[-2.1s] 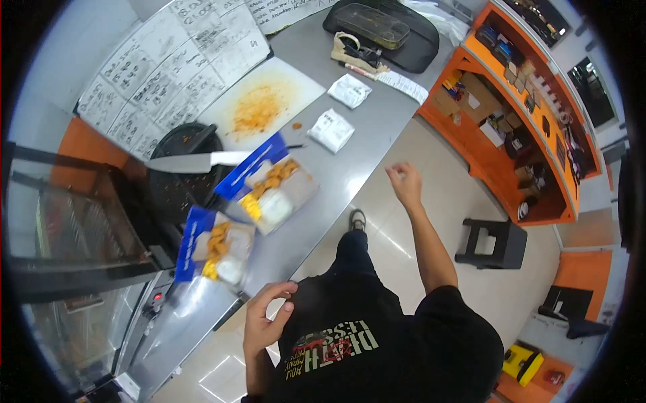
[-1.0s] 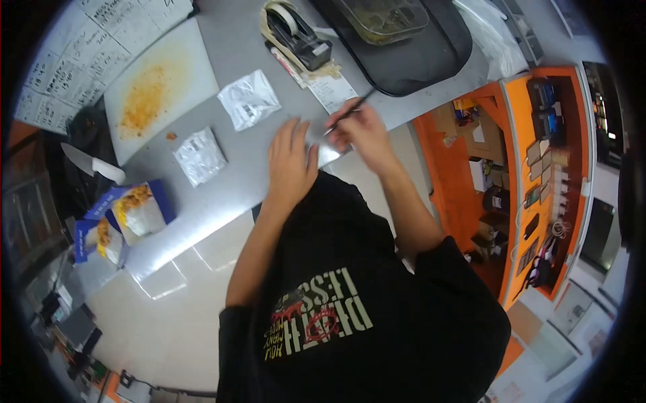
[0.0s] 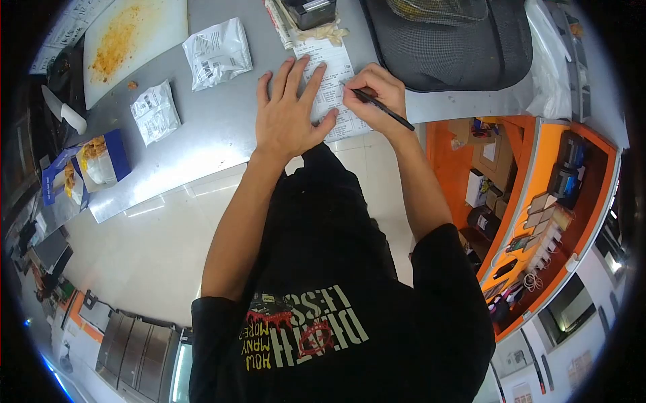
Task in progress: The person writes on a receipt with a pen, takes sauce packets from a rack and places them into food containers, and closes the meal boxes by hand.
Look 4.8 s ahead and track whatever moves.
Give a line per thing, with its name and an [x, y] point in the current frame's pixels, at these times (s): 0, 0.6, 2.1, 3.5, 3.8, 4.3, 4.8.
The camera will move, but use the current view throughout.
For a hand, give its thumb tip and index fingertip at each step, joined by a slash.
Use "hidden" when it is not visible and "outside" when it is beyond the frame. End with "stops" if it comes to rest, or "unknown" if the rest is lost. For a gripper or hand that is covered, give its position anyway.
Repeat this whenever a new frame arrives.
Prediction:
black pen: [381, 106] [381, 106] [384, 113] [385, 116] stops
right hand: [346, 91]/[352, 88] [345, 91]/[351, 87] [347, 97]/[352, 93] [349, 101]/[354, 98] [350, 98]/[356, 96] [351, 103]/[354, 99] [351, 108]/[356, 105]

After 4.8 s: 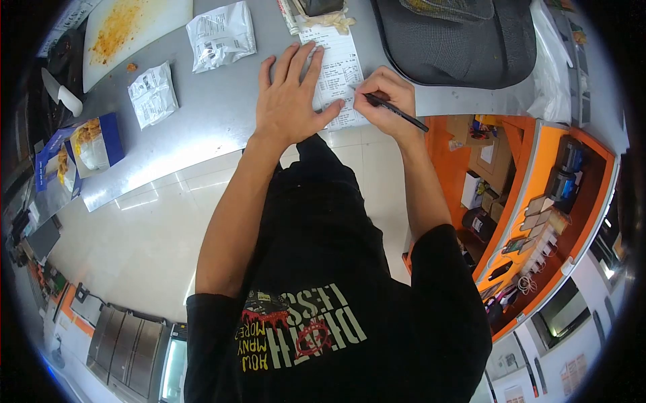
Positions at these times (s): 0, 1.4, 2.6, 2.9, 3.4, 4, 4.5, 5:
black pen: [392, 108] [412, 89] [395, 113] [393, 114] [389, 113] [391, 114] [394, 119] [399, 117]
left hand: [337, 102]/[320, 52] [341, 105]/[327, 56] stops
right hand: [355, 96]/[361, 93] [384, 79]/[378, 75] [359, 99]/[367, 97] [358, 99]/[365, 96] [356, 99]/[364, 96] [357, 101]/[364, 99] [361, 106]/[367, 103] [364, 100]/[372, 98]

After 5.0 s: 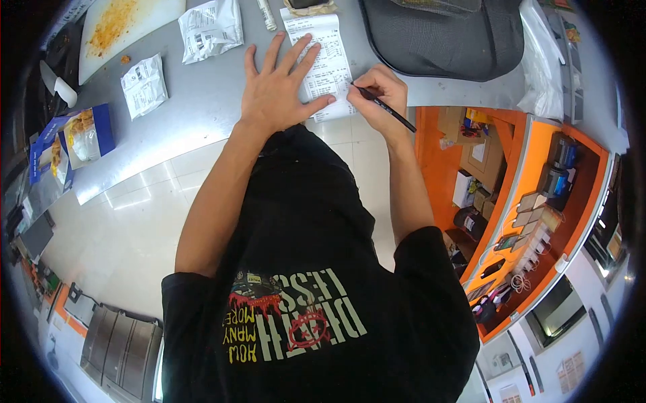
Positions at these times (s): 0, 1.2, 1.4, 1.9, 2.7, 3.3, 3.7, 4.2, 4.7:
black pen: [384, 106] [385, 111] [382, 113] [383, 118] [389, 117] [375, 111] [382, 110] [369, 84] [374, 86]
right hand: [348, 89]/[356, 87] [349, 96]/[355, 93] [347, 101]/[353, 99] [348, 103]/[354, 100] [353, 97]/[359, 96] [341, 104]/[345, 100] [352, 100]/[359, 98] [332, 74]/[337, 69] [336, 73]/[342, 67]

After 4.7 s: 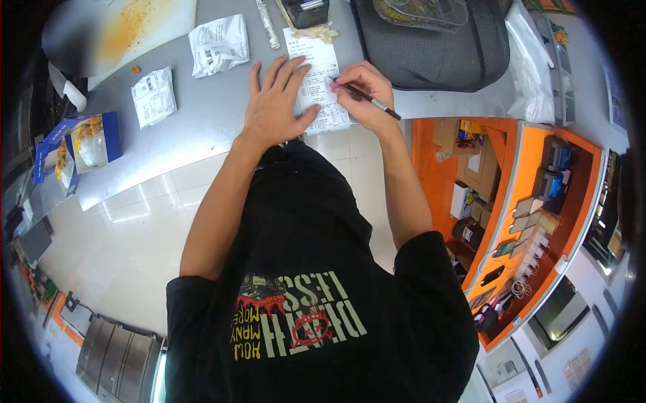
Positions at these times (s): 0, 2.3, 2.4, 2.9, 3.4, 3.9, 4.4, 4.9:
black pen: [368, 99] hidden hidden hidden hidden [321, 71] stops
brown sauce packet: hidden hidden hidden hidden hidden [497, 120] [350, 182] [296, 124]
left hand: [315, 107]/[308, 66] [432, 83]/[412, 83] [435, 83]/[414, 83] [467, 85]/[439, 84] [480, 83]/[469, 72] [505, 143]/[487, 107] [336, 189]/[332, 170] [274, 132]/[268, 121]

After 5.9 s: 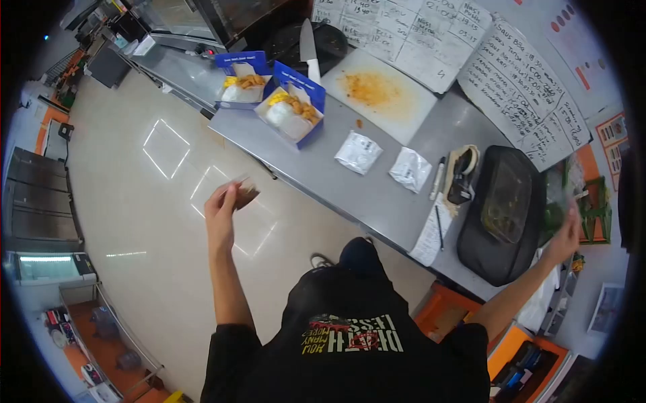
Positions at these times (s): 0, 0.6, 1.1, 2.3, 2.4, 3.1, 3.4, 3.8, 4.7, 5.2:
brown sauce packet: [244, 193] [303, 124] [374, 166] [274, 112] [278, 111] hidden hidden hidden hidden hidden
green sauce packet: [556, 207] [309, 136] [368, 175] [280, 115] [283, 114] [283, 109] stops
left hand: [233, 185]/[241, 183] [298, 103]/[310, 111] [375, 155]/[383, 156] [276, 100]/[279, 99] [279, 99]/[282, 97] [276, 114]/[280, 114] [272, 108]/[275, 116] [266, 108]/[270, 97] [287, 108]/[281, 91] [478, 271]/[475, 265]
right hand: [570, 210]/[572, 201] [316, 115]/[318, 111] [383, 158]/[396, 152] [288, 110]/[290, 107] [291, 108]/[295, 104] [269, 97]/[267, 88] [282, 113]/[284, 104] [280, 112]/[285, 99] [440, 209]/[447, 201] [586, 248]/[585, 250]

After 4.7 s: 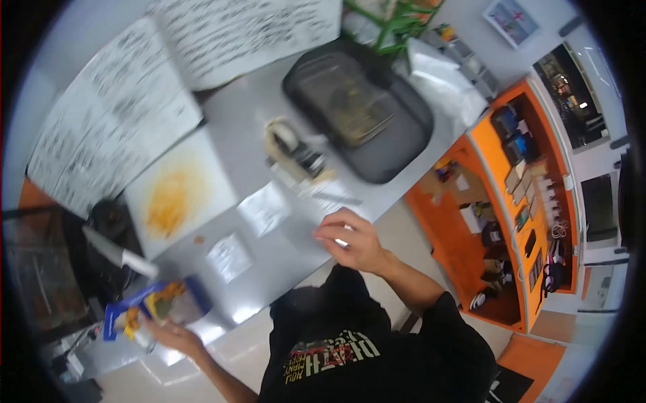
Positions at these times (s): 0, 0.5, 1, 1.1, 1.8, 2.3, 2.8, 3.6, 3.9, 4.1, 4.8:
brown sauce packet: hidden hidden [404, 0] [398, 2] [450, 35] [439, 70] [447, 94] [410, 297] [304, 376] [229, 395] [143, 364]
green sauce packet: hidden hidden hidden hidden outside [393, 0] outside [452, 312] outside outside [126, 375]
left hand: [168, 317]/[149, 312] [407, 195]/[398, 187] [446, 114]/[437, 115] [450, 111]/[440, 111] [447, 37]/[441, 34] [438, 69]/[435, 69] [448, 95]/[442, 96] [400, 303]/[386, 298] [288, 382]/[271, 382] [223, 400]/[224, 397] [139, 362]/[135, 355]
right hand: [321, 236]/[316, 228] [449, 30]/[450, 31] [409, 3]/[409, 1] [404, 2]/outside [450, 29]/[447, 29] [386, 3]/[384, 1] outside [412, 274]/[395, 289] [289, 374]/[281, 376] [218, 390]/[210, 390] [137, 362]/[136, 358]

